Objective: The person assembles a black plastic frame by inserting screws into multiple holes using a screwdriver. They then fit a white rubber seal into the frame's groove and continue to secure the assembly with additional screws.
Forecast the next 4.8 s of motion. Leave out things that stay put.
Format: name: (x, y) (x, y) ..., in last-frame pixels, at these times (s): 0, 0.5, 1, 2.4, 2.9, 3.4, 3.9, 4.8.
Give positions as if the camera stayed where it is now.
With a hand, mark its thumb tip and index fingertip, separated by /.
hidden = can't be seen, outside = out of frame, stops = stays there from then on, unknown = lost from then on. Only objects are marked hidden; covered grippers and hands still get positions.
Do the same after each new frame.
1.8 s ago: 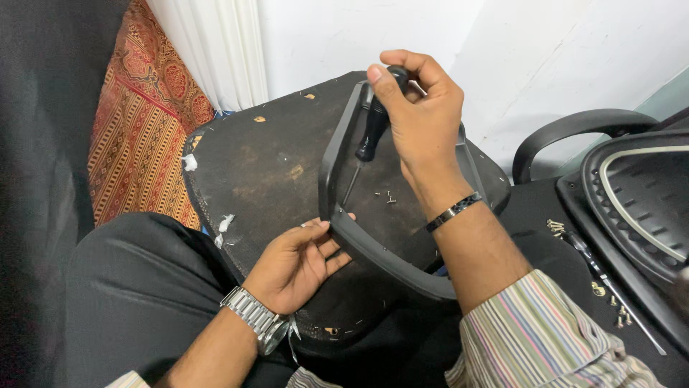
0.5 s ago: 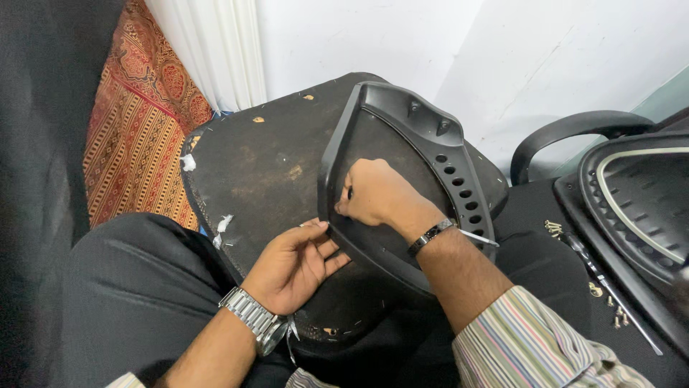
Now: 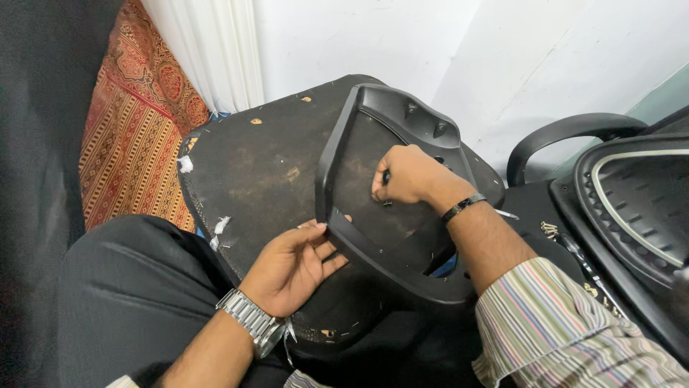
black plastic armrest frame: (401, 192) (401, 192) (403, 180) (363, 171) (363, 170) (364, 170) (369, 172) (372, 176)
black-handled screwdriver: (444, 194) (474, 231) (510, 274) (409, 225) (411, 219) (415, 189) (460, 168) (427, 178)
off-white rubber seal strip: hidden hidden hidden (353, 205) (360, 208) (386, 190) (430, 157) (300, 109)
left hand: (320, 223)/(343, 216) (324, 217)/(334, 223) (318, 195)/(331, 199) (319, 200)/(344, 237) (332, 202)/(344, 240) (334, 205)/(340, 241) (334, 202)/(339, 228) (213, 137)/(205, 134)
right hand: (380, 198)/(379, 195) (459, 162)/(497, 188) (492, 184)/(467, 201) (358, 219)/(368, 212) (362, 222)/(372, 218) (382, 198)/(391, 190) (426, 164)/(426, 149) (373, 169)/(406, 187)

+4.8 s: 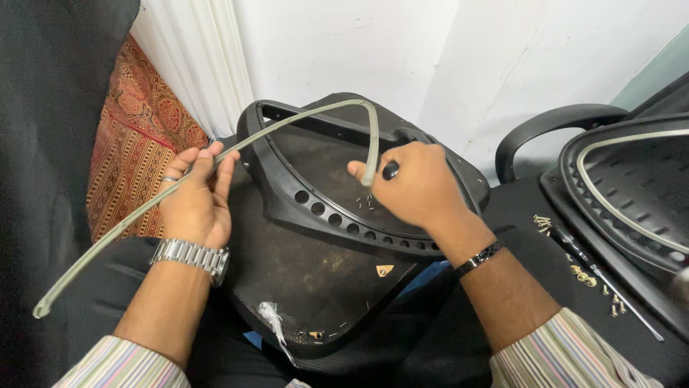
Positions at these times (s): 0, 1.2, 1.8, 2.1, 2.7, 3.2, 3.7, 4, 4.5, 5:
black-handled screwdriver: (404, 178) (384, 177) (394, 215) (392, 214) (361, 213) (383, 216) (388, 212) (414, 224) (450, 236) (381, 235)
off-white rubber seal strip: (282, 123) (365, 223) (353, 220) (349, 220) (358, 231) (359, 229) (356, 228) (357, 229) (358, 230) (326, 228)
left hand: (204, 154)/(197, 152) (294, 139)/(284, 157) (250, 105)/(243, 125) (261, 105)/(264, 116) (265, 118)/(271, 126) (260, 116)/(267, 129) (255, 115)/(263, 127) (255, 115)/(261, 126) (253, 116)/(250, 128) (299, 212)/(289, 219)
right hand: (353, 172)/(385, 188) (344, 182)/(362, 166) (314, 198)/(322, 193) (311, 198)/(318, 203) (293, 174)/(316, 189) (307, 197)/(314, 206) (328, 213)/(334, 221) (346, 223)/(359, 226) (368, 233)/(382, 238) (323, 223)/(335, 233)

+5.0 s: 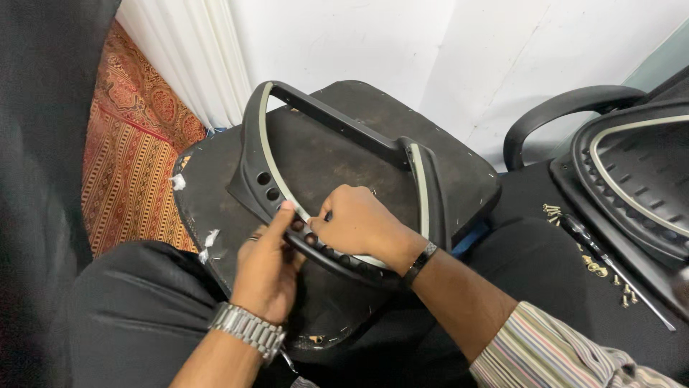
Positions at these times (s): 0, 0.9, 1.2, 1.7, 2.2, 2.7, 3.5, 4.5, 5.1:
black-handled screwdriver: (371, 233) (439, 231) (451, 238) (472, 237) (455, 235) (455, 240) (456, 235) (446, 201) (433, 169)
off-white rubber seal strip: (314, 226) (321, 245) (319, 247) (317, 242) (319, 244) (318, 245) (321, 247) hidden hidden
left hand: (286, 211)/(276, 218) (306, 219)/(300, 213) (302, 218)/(293, 210) (389, 218)/(383, 205) (393, 269)/(370, 273) (389, 281)/(378, 279) (363, 268)/(343, 262) (339, 223)/(337, 217) (356, 254)/(338, 252)
right hand: (310, 222)/(324, 232) (360, 270)/(368, 273) (352, 262)/(370, 254) (417, 175)/(426, 190) (414, 162)/(423, 188) (415, 163)/(423, 189) (410, 163)/(427, 171) (366, 242)/(364, 230) (413, 163)/(393, 134)

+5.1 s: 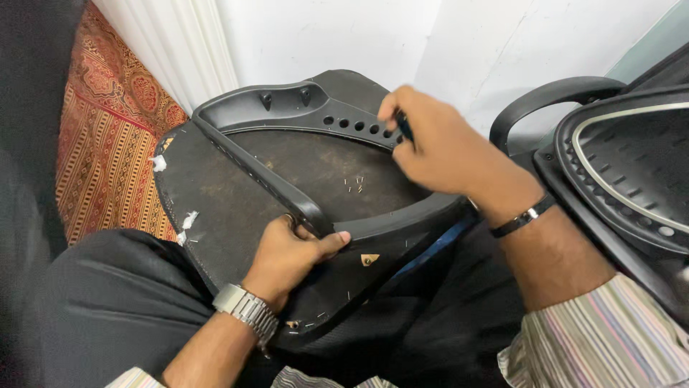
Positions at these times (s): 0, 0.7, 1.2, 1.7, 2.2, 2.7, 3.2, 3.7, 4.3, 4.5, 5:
black plastic armrest frame: (328, 164) (335, 166) (332, 167) (329, 150) stops
black-handled screwdriver: (425, 151) (306, 132) (265, 224) (266, 223) (273, 229) stops
left hand: (348, 236)/(329, 235) (319, 144)/(316, 142) (280, 195)/(291, 212) (283, 179)/(286, 205) (272, 181)/(296, 213) (280, 183)/(305, 213) stops
right hand: (405, 145)/(386, 114) (348, 79)/(347, 72) (358, 256)/(347, 221) (320, 231)/(323, 208) (333, 200)/(341, 197) (349, 190)/(342, 182) (351, 182)/(346, 181) (345, 177)/(339, 173) (327, 215)/(318, 209) (329, 210)/(320, 205) (322, 210)/(321, 202)

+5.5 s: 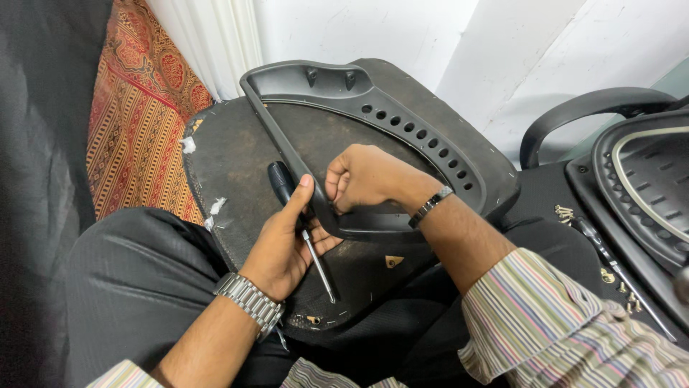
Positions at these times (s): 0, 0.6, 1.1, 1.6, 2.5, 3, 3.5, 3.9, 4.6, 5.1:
black-handled screwdriver: (299, 223) (299, 223) (299, 223) (297, 224) (296, 218) (295, 219) (318, 148) (364, 121) (359, 132) (358, 128)
left hand: (303, 179)/(327, 206) (304, 181)/(330, 209) (304, 182)/(332, 207) (303, 179)/(332, 208) (318, 214)/(307, 208) (323, 225)/(316, 190) (303, 213)/(302, 201) (332, 222)/(304, 200) (340, 219)/(318, 198) (329, 221)/(320, 195)
right hand: (343, 211)/(339, 202) (339, 210)/(335, 201) (339, 209)/(335, 200) (344, 208)/(338, 200) (293, 149)/(297, 146) (264, 203)/(289, 152) (312, 108)/(321, 83) (374, 72)/(390, 39) (359, 99)/(374, 54) (363, 92)/(382, 27)

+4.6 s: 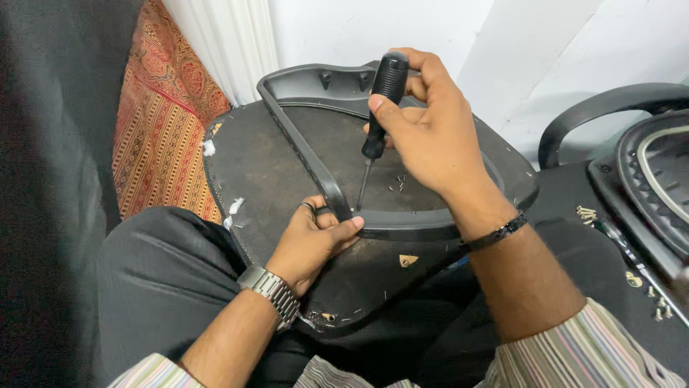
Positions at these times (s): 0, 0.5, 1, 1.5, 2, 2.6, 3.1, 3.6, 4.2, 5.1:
black-handled screwdriver: (378, 135) (377, 131) (369, 133) (350, 142) (336, 143) (350, 144) (344, 143) (341, 145) (354, 138) (347, 141)
left hand: (357, 221)/(335, 200) (347, 223)/(336, 196) (345, 223)/(335, 197) (346, 224)/(338, 198) (352, 225)/(340, 201) (354, 226)/(335, 207) (354, 225)/(339, 203) (352, 228)/(336, 205) (358, 220)/(346, 204) (356, 226)/(345, 212)
right hand: (378, 102)/(393, 57) (383, 95)/(402, 30) (368, 103)/(384, 37) (346, 123)/(332, 55) (308, 126)/(305, 45) (338, 97)/(322, 56) (336, 102)/(325, 52) (331, 110)/(326, 63) (333, 101)/(358, 53) (325, 117)/(332, 60)

